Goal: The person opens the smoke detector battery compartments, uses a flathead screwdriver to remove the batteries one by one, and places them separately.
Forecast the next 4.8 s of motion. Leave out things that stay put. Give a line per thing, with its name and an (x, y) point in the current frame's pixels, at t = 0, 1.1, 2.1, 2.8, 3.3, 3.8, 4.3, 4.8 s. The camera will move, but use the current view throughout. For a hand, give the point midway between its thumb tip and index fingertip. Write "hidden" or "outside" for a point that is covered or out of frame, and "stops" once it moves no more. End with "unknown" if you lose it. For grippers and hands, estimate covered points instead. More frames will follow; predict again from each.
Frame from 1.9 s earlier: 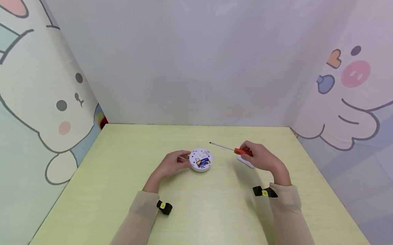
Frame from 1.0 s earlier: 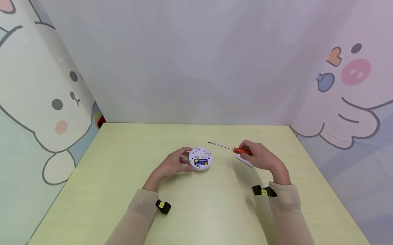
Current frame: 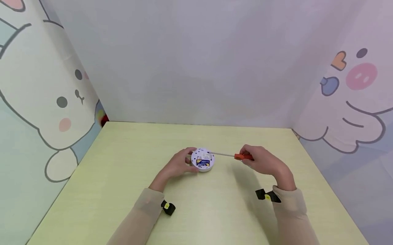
orange-handled flathead screwdriver: (237, 157) (234, 156) (227, 153) (232, 154) (235, 156) (236, 159) (236, 161) (236, 163)
right hand: (243, 161) (242, 159) (238, 153) (240, 156) (243, 160) (245, 163) (244, 166) (243, 168)

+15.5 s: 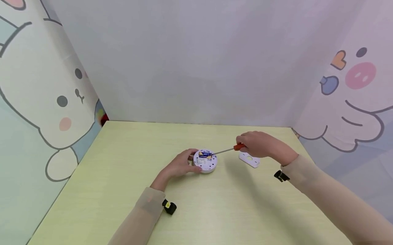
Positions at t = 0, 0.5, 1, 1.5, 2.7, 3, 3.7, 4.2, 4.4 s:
orange-handled flathead screwdriver: (236, 148) (232, 147) (230, 146) (228, 146) (237, 152) (237, 154) (236, 157) (239, 158) (241, 158)
blue and gold battery: (205, 153) (205, 153) (205, 153) (205, 153) (197, 154) stops
right hand: (243, 152) (240, 149) (238, 148) (236, 147) (243, 157) (243, 160) (240, 162) (244, 163) (246, 164)

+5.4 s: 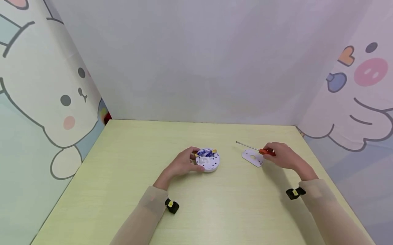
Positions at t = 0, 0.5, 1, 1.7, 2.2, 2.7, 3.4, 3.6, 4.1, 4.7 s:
orange-handled flathead screwdriver: (261, 151) (267, 152) (267, 153) (267, 154) stops
right hand: (266, 157) (271, 157) (272, 158) (272, 158) (271, 155) (255, 146) (225, 147) (221, 149) (214, 153) (214, 155)

